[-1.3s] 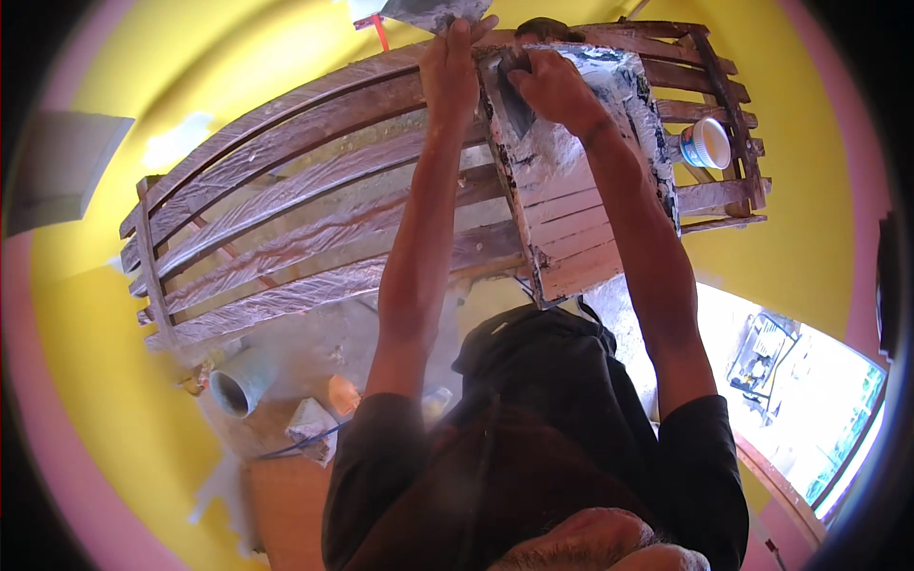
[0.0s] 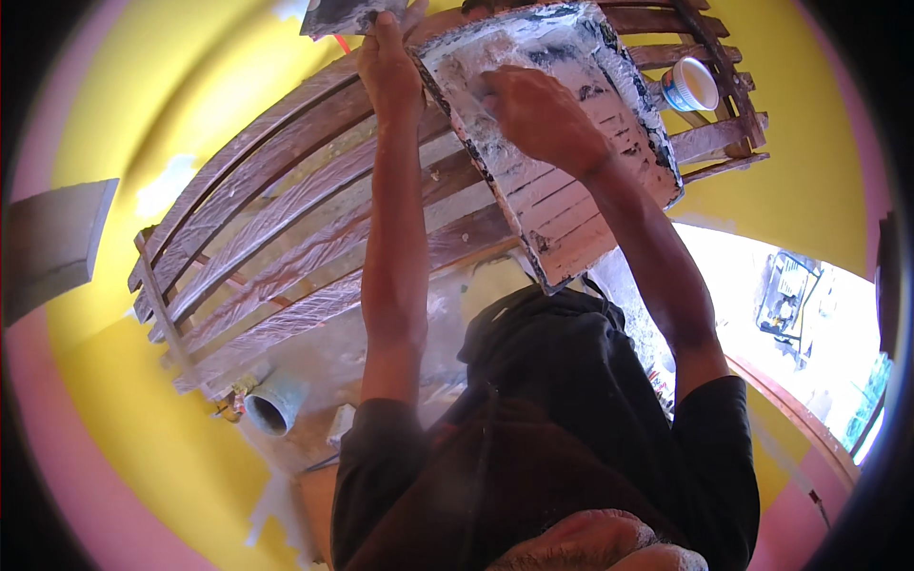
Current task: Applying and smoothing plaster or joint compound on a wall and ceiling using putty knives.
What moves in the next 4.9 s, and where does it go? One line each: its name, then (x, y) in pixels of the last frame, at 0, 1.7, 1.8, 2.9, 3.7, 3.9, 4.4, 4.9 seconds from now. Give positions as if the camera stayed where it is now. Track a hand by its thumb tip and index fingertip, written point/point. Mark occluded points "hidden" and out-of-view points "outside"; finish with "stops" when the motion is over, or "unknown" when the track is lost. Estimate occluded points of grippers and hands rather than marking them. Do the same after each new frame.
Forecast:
wide metal putty knife: (347, 14) outside (360, 2) (594, 156) (490, 184) (487, 189) (508, 175) (578, 161)
narrower metal putty knife: (483, 89) (624, 151) (633, 148) (626, 98) (570, 73) (567, 79) (602, 89) (620, 115)
left hand: (387, 12)/(405, 4) (378, 19)/(386, 10) (378, 32)/(391, 22) (573, 168)/(546, 128) (458, 212)/(463, 184) (457, 216)/(462, 188) (472, 198)/(472, 163) (553, 176)/(546, 148)
right hand: (495, 100)/(490, 86) (632, 159)/(615, 146) (646, 155)/(629, 138) (632, 106)/(633, 99) (590, 53)/(569, 50) (589, 62)/(576, 62) (641, 69)/(622, 58) (649, 96)/(615, 88)

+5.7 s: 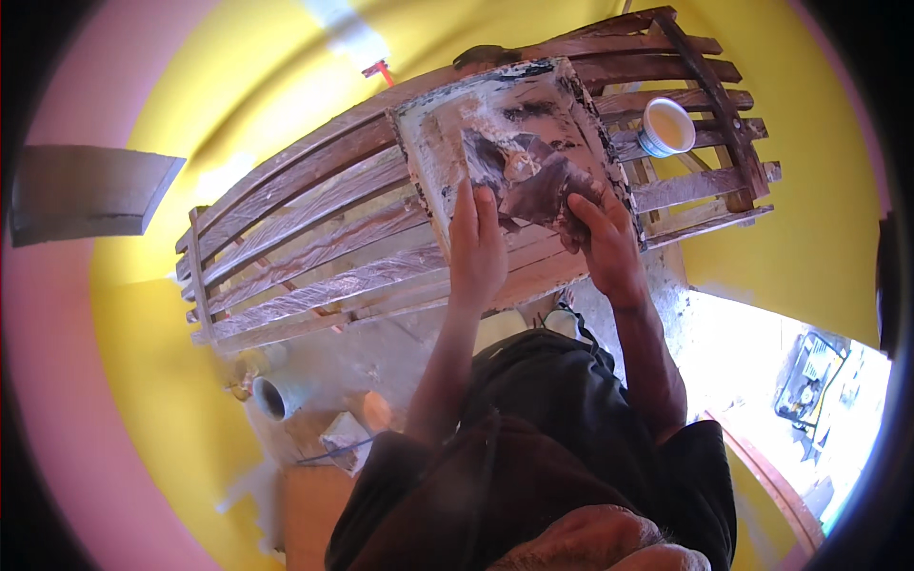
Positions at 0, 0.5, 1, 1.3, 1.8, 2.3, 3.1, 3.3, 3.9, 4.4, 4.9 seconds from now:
wide metal putty knife: (493, 168) (525, 213) (511, 219) (522, 219) (538, 239) (536, 218) (753, 358) (760, 371) (771, 343) (773, 338) (776, 361)
narrower metal putty knife: (551, 193) (562, 144) (544, 187) (559, 168) (590, 188) (647, 228) (749, 389) (756, 396) (794, 380) (778, 379) (756, 383)
left hand: (488, 187)/(481, 175) (506, 228)/(503, 208) (465, 218)/(468, 199) (471, 221)/(475, 200) (488, 230)/(511, 208) (487, 200)/(509, 186) (747, 368)/(745, 354) (748, 381)/(750, 368) (775, 325)/(771, 324) (778, 327)/(770, 323) (777, 364)/(772, 350)
right hand: (579, 193)/(569, 187) (595, 150)/(580, 135) (593, 196)/(563, 182) (604, 187)/(574, 166) (619, 148)/(590, 131) (664, 222)/(641, 202) (752, 402)/(754, 388) (758, 409)/(760, 398) (800, 391)/(800, 380) (784, 393)/(783, 382) (756, 397)/(757, 385)

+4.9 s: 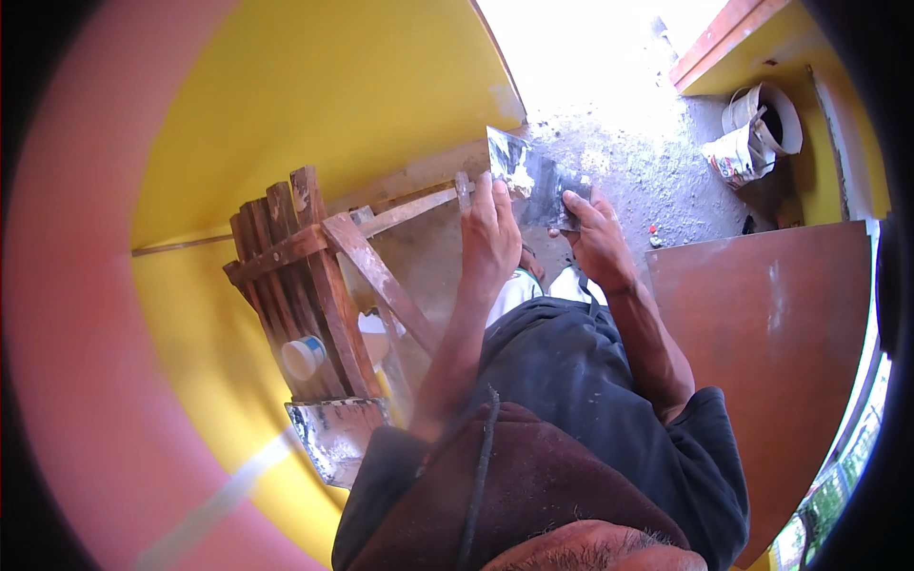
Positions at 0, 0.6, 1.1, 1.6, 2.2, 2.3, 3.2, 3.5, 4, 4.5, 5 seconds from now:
wide metal putty knife: (507, 168) (540, 202) (523, 205) (499, 186) (490, 185) (473, 174) (508, 187) (500, 182) (497, 208) (500, 209) (477, 180)
narrower metal putty knife: (550, 193) (590, 140) (557, 157) (607, 183) (600, 122) (574, 173) (551, 166) (542, 162) (530, 153) (538, 155) (552, 159)
left hand: (503, 183)/(494, 174) (488, 200)/(505, 187) (467, 204)/(479, 182) (449, 199)/(458, 176) (446, 203)/(456, 191) (442, 193)/(456, 178) (499, 197)/(493, 186) (503, 208)/(493, 203) (449, 215)/(463, 203) (446, 211)/(466, 195) (428, 187)/(442, 178)
right hand: (572, 192)/(559, 181) (636, 155)/(620, 135) (599, 168)/(566, 150) (636, 158)/(613, 161) (633, 121)/(615, 116) (609, 175)/(594, 160) (572, 170)/(562, 168) (567, 160)/(557, 162) (572, 155)/(559, 135) (583, 162)/(552, 144) (585, 165)/(573, 148)

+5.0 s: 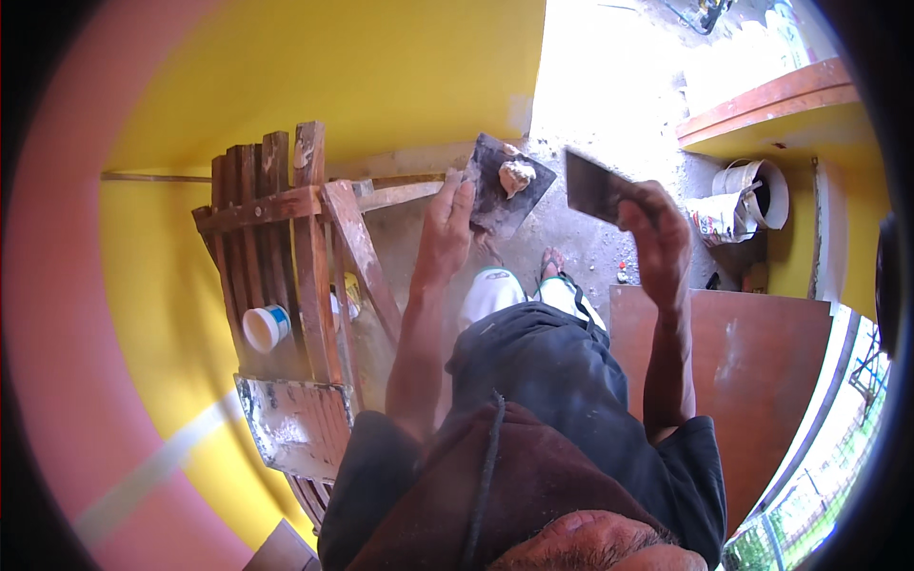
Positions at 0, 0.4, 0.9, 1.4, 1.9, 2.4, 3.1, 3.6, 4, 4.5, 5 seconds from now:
wide metal putty knife: (507, 186) (516, 172) (498, 169) (493, 162) (495, 152) (463, 138) (441, 151) (430, 153) (438, 152) stops
narrower metal putty knife: (597, 188) (514, 178) (512, 155) (488, 163) (569, 181) (544, 174) (517, 157) (504, 142) (523, 151) stops
left hand: (459, 179)/(469, 173) (485, 172)/(491, 171) (467, 163)/(474, 167) (467, 157)/(473, 158) (465, 143)/(479, 154) (447, 143)/(454, 147) (438, 159)/(445, 161) (428, 162)/(431, 158) (435, 162)/(439, 159) stops
right hand: (626, 204)/(618, 184) (550, 208)/(527, 180) (535, 157)/(527, 145) (506, 167)/(498, 159) (585, 165)/(573, 160) (548, 181)/(546, 176) (520, 158)/(520, 157) (501, 146)/(501, 143) (519, 155)/(524, 155) (517, 158)/(519, 154) (513, 156)/(514, 156)

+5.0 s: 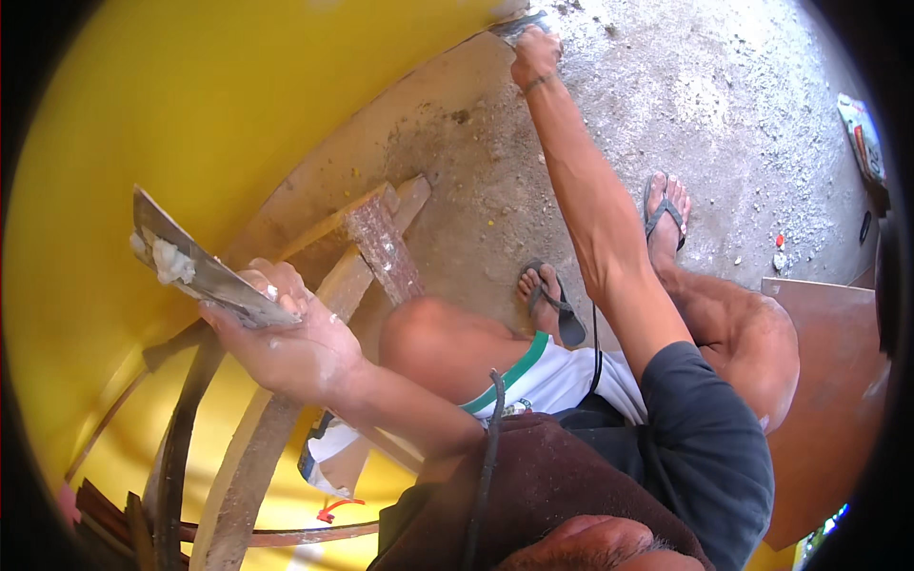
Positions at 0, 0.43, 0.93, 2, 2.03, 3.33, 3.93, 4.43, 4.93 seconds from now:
wide metal putty knife: (197, 263) (202, 253) (224, 205) (201, 321) (203, 325) (249, 116) (502, 92) (597, 88) (518, 9)
narrower metal putty knife: (520, 30) (526, 32) (549, 21) (518, 13) (520, 14) outside (624, 76) (651, 35) (610, 67)
left hand: (200, 311)/(225, 271) (202, 308)/(223, 261) (211, 273)/(230, 229) (230, 368)/(225, 310) (235, 380)/(227, 320) (215, 179)/(252, 155) (421, 66)/(485, 49) (498, 54)/(542, 33) (462, 15)/outside
right hand: (516, 49)/(517, 48) (535, 41)/(532, 40) (545, 19)/(543, 20) (520, 33)/(526, 2) (512, 30)/outside outside (703, 141)/(649, 107) (687, 69)/(655, 37) (660, 98)/(642, 68)

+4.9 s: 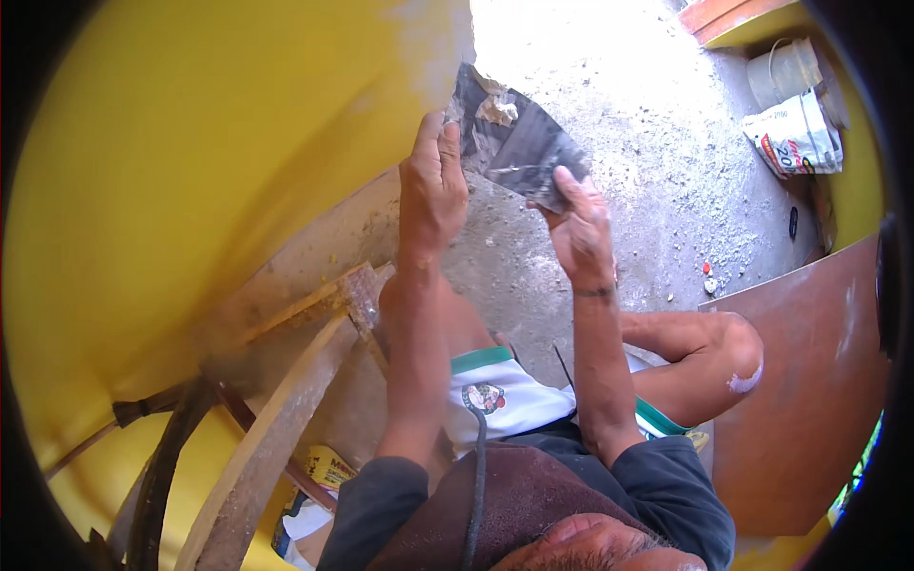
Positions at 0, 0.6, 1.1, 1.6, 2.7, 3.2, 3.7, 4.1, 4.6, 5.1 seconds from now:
wide metal putty knife: (483, 121) (420, 181) (344, 181) (341, 162) (314, 167) (317, 159) (307, 162) (328, 160) (336, 147) (455, 144)
narrower metal putty knife: (537, 154) (533, 132) (496, 131) (447, 102) (477, 72) (482, 102) (498, 121) (517, 94) (514, 72) (565, 65)
left hand: (451, 125)/(452, 112) (400, 180)/(398, 183) (323, 201)/(326, 205) (318, 201)/(324, 200) (291, 217)/(313, 218) (294, 208)/(313, 210) (282, 217)/(304, 211) (303, 215)/(325, 209) (314, 197)/(334, 195) (394, 153)/(397, 144)
right hand: (570, 168)/(558, 152) (551, 142)/(545, 122) (505, 143)/(510, 129) (444, 120)/(458, 90) (452, 89)/(475, 63) (484, 115)/(485, 102) (510, 124)/(503, 108) (535, 78)/(529, 81) (536, 51)/(529, 54) (625, 83)/(601, 63)

